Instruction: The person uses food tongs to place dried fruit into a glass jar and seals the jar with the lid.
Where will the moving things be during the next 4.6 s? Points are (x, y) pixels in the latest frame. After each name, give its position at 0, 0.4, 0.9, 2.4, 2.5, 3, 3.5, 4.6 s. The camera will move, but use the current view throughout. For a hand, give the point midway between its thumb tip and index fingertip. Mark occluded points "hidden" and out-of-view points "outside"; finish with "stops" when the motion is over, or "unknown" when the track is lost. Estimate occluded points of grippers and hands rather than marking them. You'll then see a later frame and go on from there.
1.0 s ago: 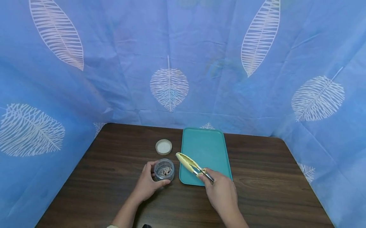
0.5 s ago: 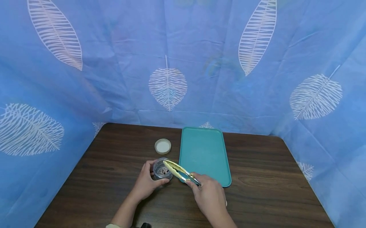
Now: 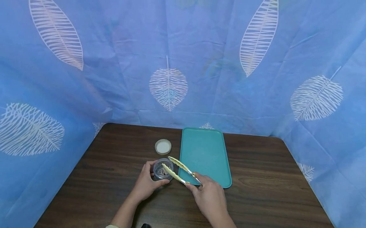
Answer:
yellow-tipped metal tongs: (189, 179) (201, 176) (223, 176) (261, 185) stops
right hand: (193, 179) (205, 176) (227, 173) (264, 190) (264, 190) (259, 175) (223, 168) (169, 169)

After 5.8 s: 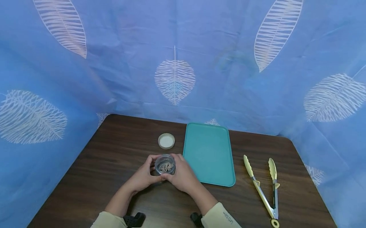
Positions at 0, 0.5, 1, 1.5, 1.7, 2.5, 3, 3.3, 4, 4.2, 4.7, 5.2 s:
round cream jar lid: (166, 141) (166, 141) (166, 141) (166, 141) (166, 141) (167, 141) (166, 142) (164, 142) (152, 153) (150, 157) (145, 163) (149, 162)
left hand: (168, 165) (168, 166) (158, 160) (162, 146) (165, 143) (172, 141) (171, 142) (169, 142) (158, 152) (156, 156) (152, 161) (156, 159)

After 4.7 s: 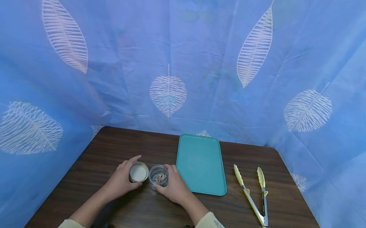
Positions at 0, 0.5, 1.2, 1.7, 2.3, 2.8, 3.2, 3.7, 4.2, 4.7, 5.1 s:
glass jar with dried fruit: (158, 177) (159, 178) (162, 183) (165, 190) (166, 194) (167, 194) (166, 196) (164, 199) (168, 196) (172, 200) (174, 196)
round cream jar lid: (139, 172) (143, 170) (151, 177) (155, 184) (157, 189) (157, 191) (156, 191) (155, 193) (159, 191) (162, 199) (165, 192)
left hand: (145, 170) (150, 168) (158, 171) (163, 181) (164, 188) (166, 189) (166, 189) (164, 187) (168, 189) (168, 202) (172, 193)
right hand: (163, 176) (162, 177) (162, 182) (164, 186) (164, 190) (165, 192) (163, 193) (164, 194) (166, 192) (168, 196) (171, 191)

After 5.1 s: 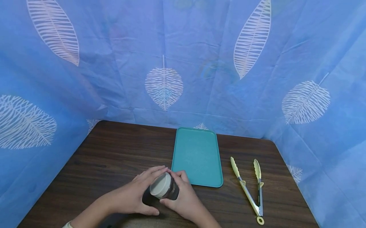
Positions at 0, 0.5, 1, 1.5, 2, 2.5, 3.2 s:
glass jar with dried fruit: (170, 189) (170, 191) (173, 190) (180, 191) (187, 196) (190, 197) hidden
round cream jar lid: (161, 186) (161, 184) (163, 185) (172, 185) (187, 192) (190, 194) hidden
left hand: (168, 186) (168, 183) (173, 186) (176, 185) (190, 193) (194, 197) unknown
right hand: (167, 185) (168, 186) (170, 186) (177, 186) (190, 193) (191, 198) unknown

